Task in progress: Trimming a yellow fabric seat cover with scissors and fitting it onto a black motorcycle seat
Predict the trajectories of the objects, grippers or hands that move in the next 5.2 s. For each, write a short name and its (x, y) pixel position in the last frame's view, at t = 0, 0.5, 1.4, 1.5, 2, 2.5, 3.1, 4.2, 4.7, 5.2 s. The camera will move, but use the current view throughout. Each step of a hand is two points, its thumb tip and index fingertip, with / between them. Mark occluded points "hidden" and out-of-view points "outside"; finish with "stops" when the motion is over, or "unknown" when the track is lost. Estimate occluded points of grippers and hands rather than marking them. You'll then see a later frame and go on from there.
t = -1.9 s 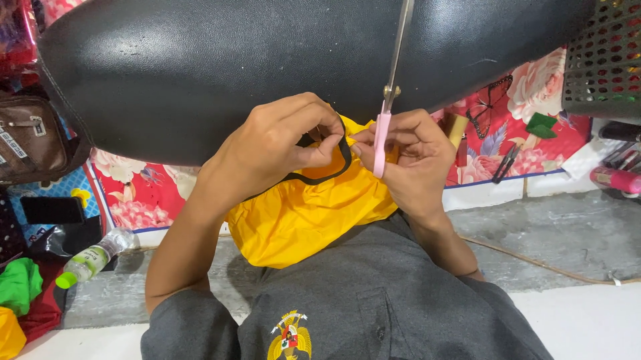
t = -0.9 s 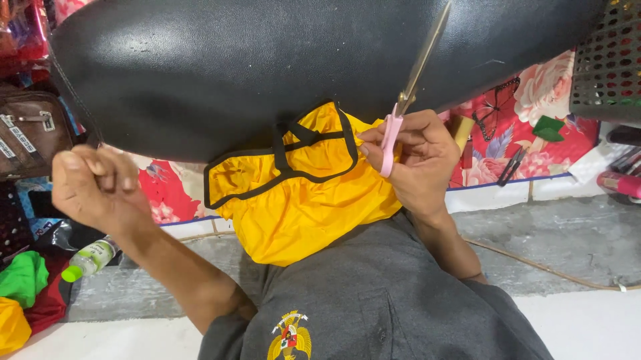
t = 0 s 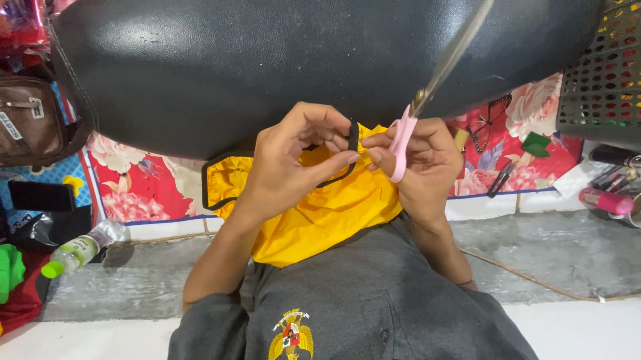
yellow fabric seat cover with black trim: (322, 210) (323, 209) (328, 212) (328, 212) (329, 211) (324, 208) (331, 208) (317, 195) (313, 210) (318, 223)
pink-handled scissors: (415, 108) (404, 92) (405, 98) (402, 100) (396, 104) (401, 99) (398, 102) (423, 95) (587, 197) (498, 166)
left hand: (356, 157)/(345, 127) (355, 157)/(356, 126) (348, 145)/(347, 140) (348, 146)/(345, 140) (344, 139)/(340, 144) (341, 141)/(340, 136) (346, 140)/(342, 143) (239, 142)/(226, 134) (315, 183)/(309, 161) (320, 198)/(314, 183)
right hand: (371, 149)/(391, 133) (362, 146)/(386, 126) (355, 148)/(381, 128) (354, 149)/(378, 130) (349, 148)/(375, 131) (352, 144)/(378, 129) (352, 142)/(377, 129) (369, 138)/(390, 121) (564, 199)/(586, 206) (512, 156)/(505, 149)

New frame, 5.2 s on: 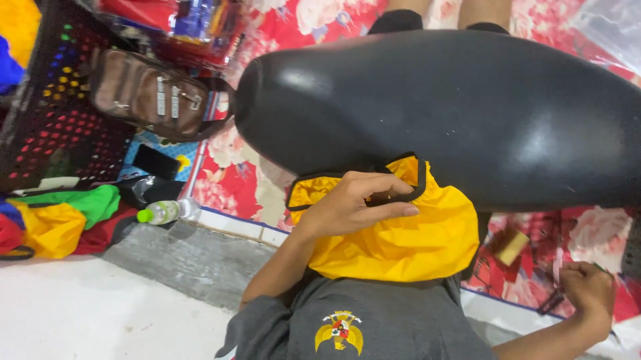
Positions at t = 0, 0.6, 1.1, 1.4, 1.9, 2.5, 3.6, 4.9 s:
yellow fabric seat cover with black trim: (401, 232) (358, 167) (400, 34) (357, 134) (378, 136) (376, 136) (375, 135) (372, 132)
pink-handled scissors: (558, 262) (543, 245) stops
left hand: (411, 212)/(407, 201) (304, 126)/(301, 100) (372, 67)/(408, 62) (422, 190)/(440, 196) (420, 193)/(435, 186) (421, 192)/(440, 185) (421, 188)/(439, 184) (417, 188)/(440, 179)
right hand: (569, 276)/(562, 268) (543, 254)/(552, 262) (607, 224)/(623, 220) (538, 181)/(562, 175) outside (466, 25)/(467, 23) (452, 35)/(452, 32) (450, 158)/(447, 134)

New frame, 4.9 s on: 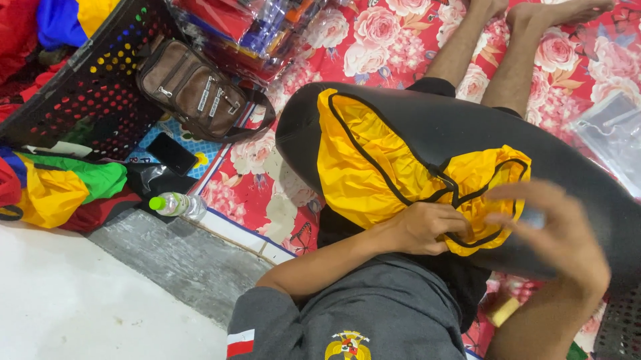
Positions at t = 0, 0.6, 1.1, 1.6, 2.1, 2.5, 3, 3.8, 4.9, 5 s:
yellow fabric seat cover with black trim: (411, 180) (406, 180) (430, 216) (421, 219) (443, 219) (427, 221) (417, 216) (414, 210) (421, 215) (422, 214)
left hand: (444, 240)/(469, 236) (459, 239)/(457, 225) (441, 192)/(444, 192) (433, 199)/(434, 195) (442, 227)/(432, 215) (413, 207)/(408, 206) (397, 185)/(402, 185) (396, 186)/(399, 184) (401, 193)/(406, 188) (397, 188)/(409, 189)
right hand: (489, 220)/(490, 198) (492, 240)/(499, 239) (494, 220)/(481, 220) (469, 229)/(465, 221) (461, 240)/(462, 231) (472, 255)/(467, 241) (467, 238)/(466, 232) (491, 234)/(477, 228) (469, 233)/(476, 216) (487, 231)/(480, 220)

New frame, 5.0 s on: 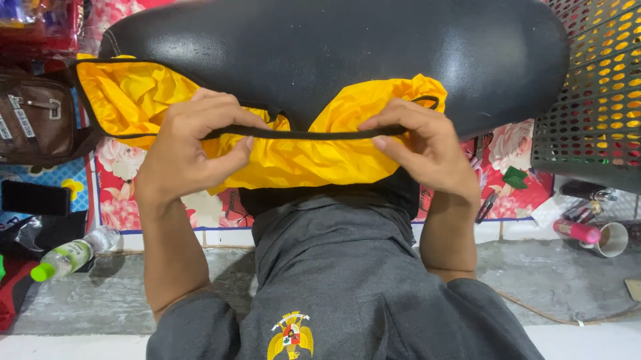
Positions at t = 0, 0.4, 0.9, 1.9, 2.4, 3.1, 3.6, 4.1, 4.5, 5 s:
yellow fabric seat cover with black trim: (295, 155) (286, 153) (297, 147) (313, 147) (314, 150) (321, 169) (319, 184) (315, 198) (317, 193) (313, 186)
left hand: (251, 138)/(265, 132) (237, 115)/(244, 128) (231, 151)/(230, 159) (240, 153)/(231, 161) (232, 139)/(228, 161) (336, 189)/(328, 147) (301, 172)/(305, 176) (265, 172)/(267, 183) (243, 165)/(246, 176) (271, 164)/(281, 158)
right hand: (374, 137)/(363, 127) (383, 129)/(383, 129) (409, 130)/(402, 140) (400, 133)/(408, 149) (388, 137)/(406, 149) (378, 161)/(367, 170) (373, 173)/(370, 180) (403, 188)/(403, 187) (427, 162)/(424, 164) (394, 150)/(398, 145)

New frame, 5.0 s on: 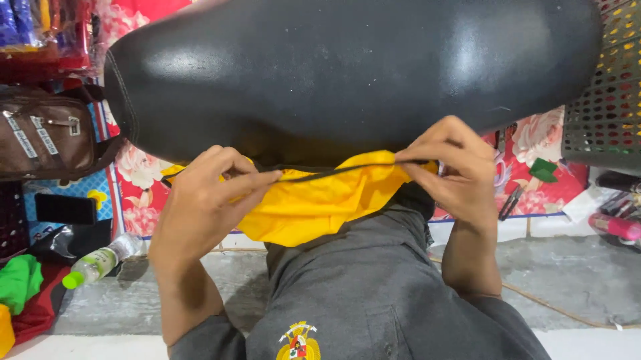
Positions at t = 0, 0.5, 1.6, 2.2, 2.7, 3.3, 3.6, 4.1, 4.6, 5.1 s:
yellow fabric seat cover with black trim: (311, 200) (322, 185) (332, 192) (371, 170) (361, 208) (277, 196) (365, 217) (366, 173) (388, 184) (384, 179)
left hand: (267, 179)/(276, 173) (236, 168)/(238, 180) (536, 315)/(575, 324) (442, 217)/(454, 204) (364, 184)/(347, 207) (228, 154)/(221, 157) (170, 159)/(138, 137) (310, 117)/(314, 79) (386, 149)/(374, 142) (332, 120)/(327, 129)
right hand: (396, 158)/(399, 153) (432, 153)/(424, 163) (421, 160)/(428, 165) (415, 178)/(425, 172) (461, 200)/(442, 213) (393, 215)/(384, 216) (537, 166)/(525, 156) (453, 131)/(440, 129) (463, 140)/(454, 134) (454, 154)/(450, 145)

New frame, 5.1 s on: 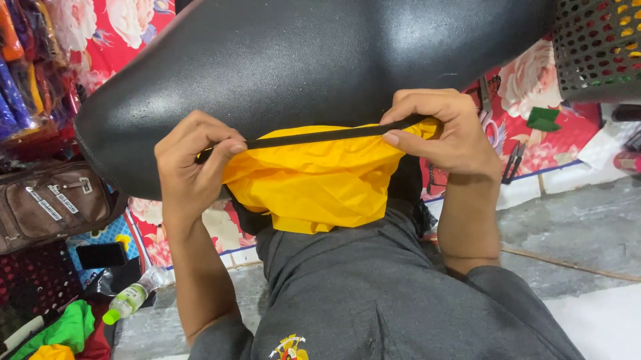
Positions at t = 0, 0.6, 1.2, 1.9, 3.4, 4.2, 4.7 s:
yellow fabric seat cover with black trim: (316, 178) (323, 182) (333, 185) (332, 189) (310, 178) (299, 195) (303, 210)
left hand: (246, 134)/(247, 143) (285, 129)/(284, 138) (347, 132)/(354, 117) (338, 128)/(339, 133) (211, 172)/(204, 180) (173, 157)/(191, 153) (310, 170)/(296, 164)
right hand: (383, 135)/(379, 127) (368, 147)/(364, 137) (357, 141)/(359, 131) (352, 140)/(354, 129) (414, 147)/(418, 147) (383, 151)/(383, 164) (330, 161)/(315, 158)

